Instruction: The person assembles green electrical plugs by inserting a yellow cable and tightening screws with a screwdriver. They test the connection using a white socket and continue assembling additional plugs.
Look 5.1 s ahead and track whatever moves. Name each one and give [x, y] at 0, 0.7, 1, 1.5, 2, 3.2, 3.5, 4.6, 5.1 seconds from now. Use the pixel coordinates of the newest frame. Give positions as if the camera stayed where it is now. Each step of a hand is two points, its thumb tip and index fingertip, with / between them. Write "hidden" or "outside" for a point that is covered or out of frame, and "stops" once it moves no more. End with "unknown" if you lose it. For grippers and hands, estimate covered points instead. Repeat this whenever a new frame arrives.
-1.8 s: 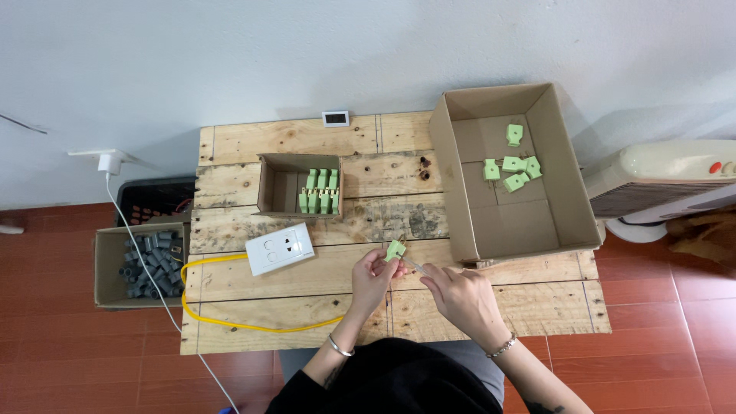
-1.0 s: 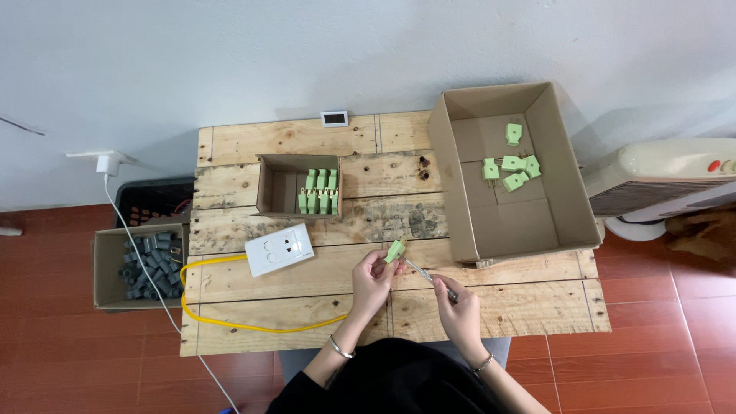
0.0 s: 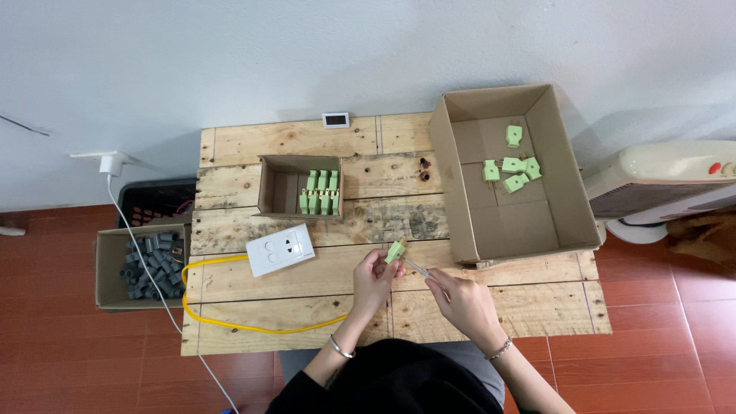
green electrical plug: [394, 252] [396, 252] [396, 252] [386, 247] [389, 255] [272, 236] [273, 243] [274, 246] [276, 248]
clear-handled screwdriver: [422, 271] [427, 273] [429, 274] [427, 263] [423, 237] [420, 243] stops
yellow cable: [191, 313] [191, 313] [191, 313] [189, 314] [184, 314] [161, 284] [171, 290] stops
left hand: [397, 260]/[399, 254] [396, 262]/[397, 250] [397, 263]/[397, 252] [394, 257]/[391, 252] [394, 264]/[383, 267] [275, 297]/[278, 292] [267, 288]/[271, 281] [265, 255]/[253, 242] [262, 256]/[259, 247]
right hand: [429, 284]/[430, 272] [436, 278]/[429, 277] [436, 276]/[430, 276] [436, 285]/[433, 259] [401, 273]/[405, 240] [267, 244]/[260, 238] [269, 251]/[266, 239] [273, 257]/[269, 241] [274, 259]/[271, 243]

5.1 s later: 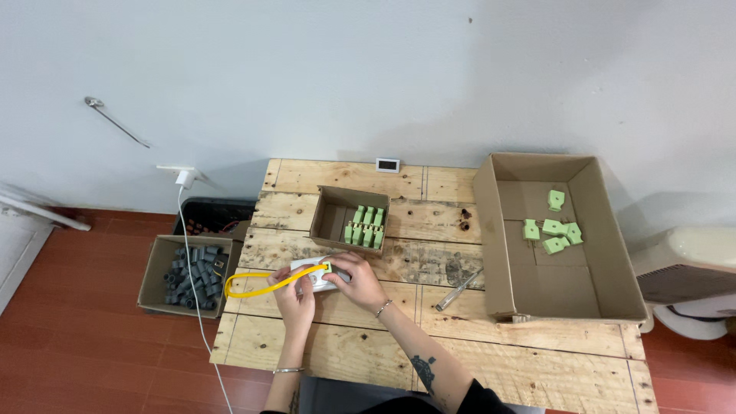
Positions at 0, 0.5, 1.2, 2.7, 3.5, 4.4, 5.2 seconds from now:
left hand: [308, 276]/[308, 266] [309, 277]/[307, 267] [309, 278]/[309, 267] [318, 276]/[316, 268] [315, 276]/[279, 250] [313, 260]/[297, 254] [311, 260]/[300, 254]

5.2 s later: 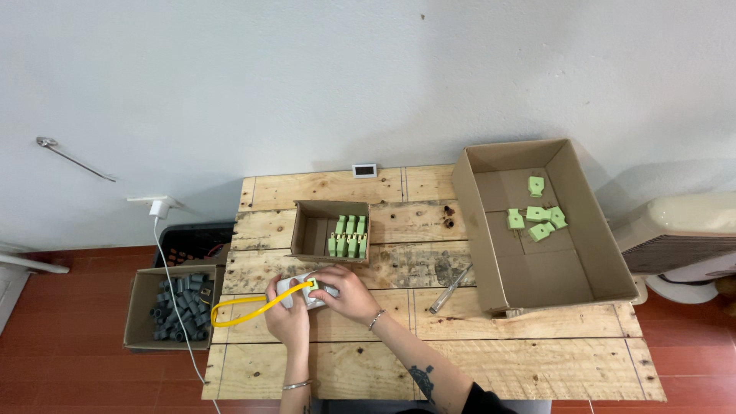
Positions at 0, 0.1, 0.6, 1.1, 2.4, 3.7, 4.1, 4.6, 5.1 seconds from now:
left hand: [292, 282]/[281, 277] [293, 281]/[283, 277] [293, 281]/[284, 277] [289, 285]/[284, 276] [288, 290]/[280, 275] [296, 284]/[285, 279] [296, 292]/[285, 275] stops

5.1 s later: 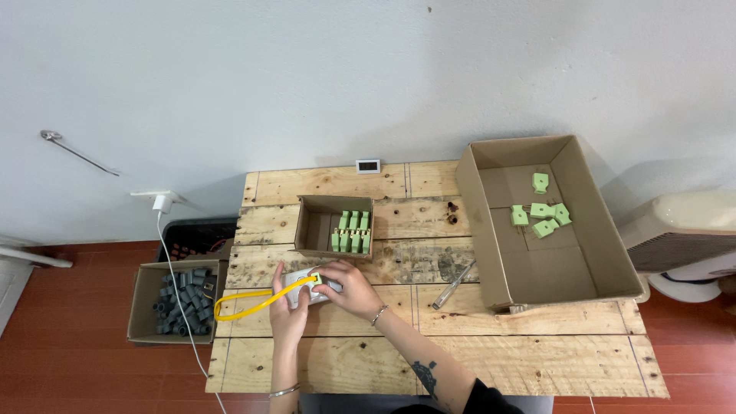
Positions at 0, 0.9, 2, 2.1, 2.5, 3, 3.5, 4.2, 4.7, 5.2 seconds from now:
green electrical plug: [316, 279] [317, 279] [316, 281] [317, 282] [291, 296] [385, 325] [409, 325] [414, 291] [418, 296] [417, 299]
clear-handled screwdriver: [453, 285] [453, 285] [453, 285] [453, 285] [453, 285] [453, 285] [453, 285] [453, 285] [447, 301] [467, 311]
yellow cable: [217, 317] [217, 316] [216, 321] [216, 320] [208, 329] [225, 325] [225, 332] [225, 327] stops
left hand: [304, 289]/[283, 262] [314, 292]/[295, 268] [325, 293]/[305, 272] [324, 294]/[305, 271] [314, 286]/[296, 271] [370, 352]/[340, 316] [406, 331]/[399, 312] [405, 302]/[404, 296] [409, 304]/[414, 294] [418, 308]/[413, 294]
right hand: [313, 290]/[310, 272] [312, 287]/[310, 272] [308, 289]/[309, 275] [309, 289]/[309, 276] [283, 313]/[284, 292] [385, 324]/[376, 320] [406, 320]/[403, 320] [453, 305]/[435, 291] [442, 313]/[436, 308] [465, 312]/[469, 309]

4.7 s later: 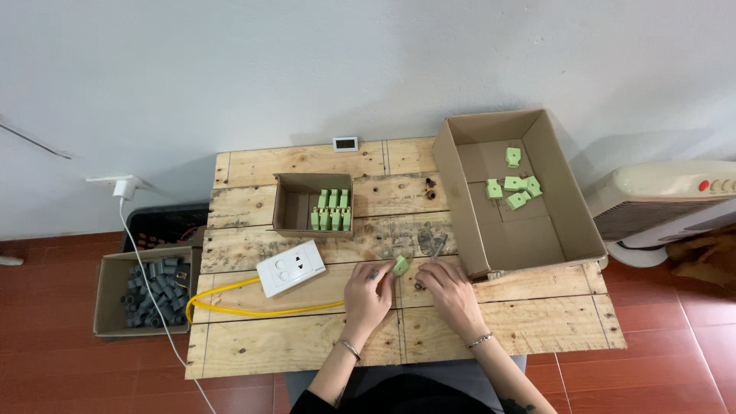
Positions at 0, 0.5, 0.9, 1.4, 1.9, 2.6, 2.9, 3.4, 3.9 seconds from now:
clear-handled screwdriver: [429, 269] [447, 276] [450, 274] [433, 274] [427, 273] [415, 275] stops
right hand: [423, 281]/[418, 278] [446, 278]/[449, 275] [454, 275]/[457, 265] [445, 278]/[447, 268] [439, 279]/[438, 271] [426, 284]/[416, 280] [426, 283]/[416, 277] [424, 286]/[437, 279] [418, 287]/[429, 284]

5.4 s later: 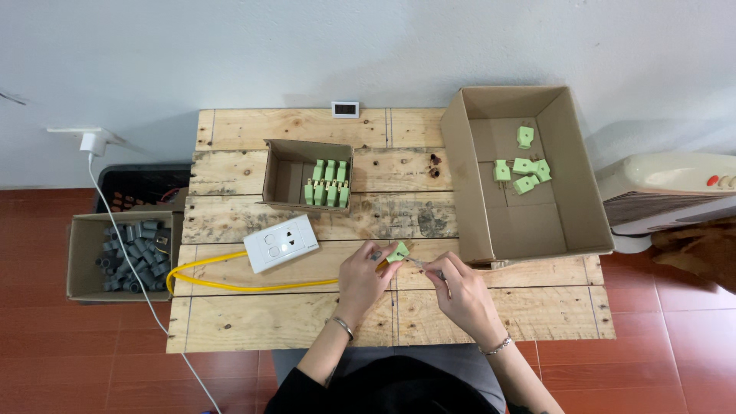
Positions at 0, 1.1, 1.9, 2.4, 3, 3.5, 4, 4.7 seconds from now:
right hand: [427, 274]/[428, 272] [425, 267]/[437, 260] [422, 277]/[419, 264] [443, 269]/[423, 262] [438, 266]/[435, 255] [427, 274]/[430, 273] [437, 266]/[428, 270] [440, 267]/[430, 265]

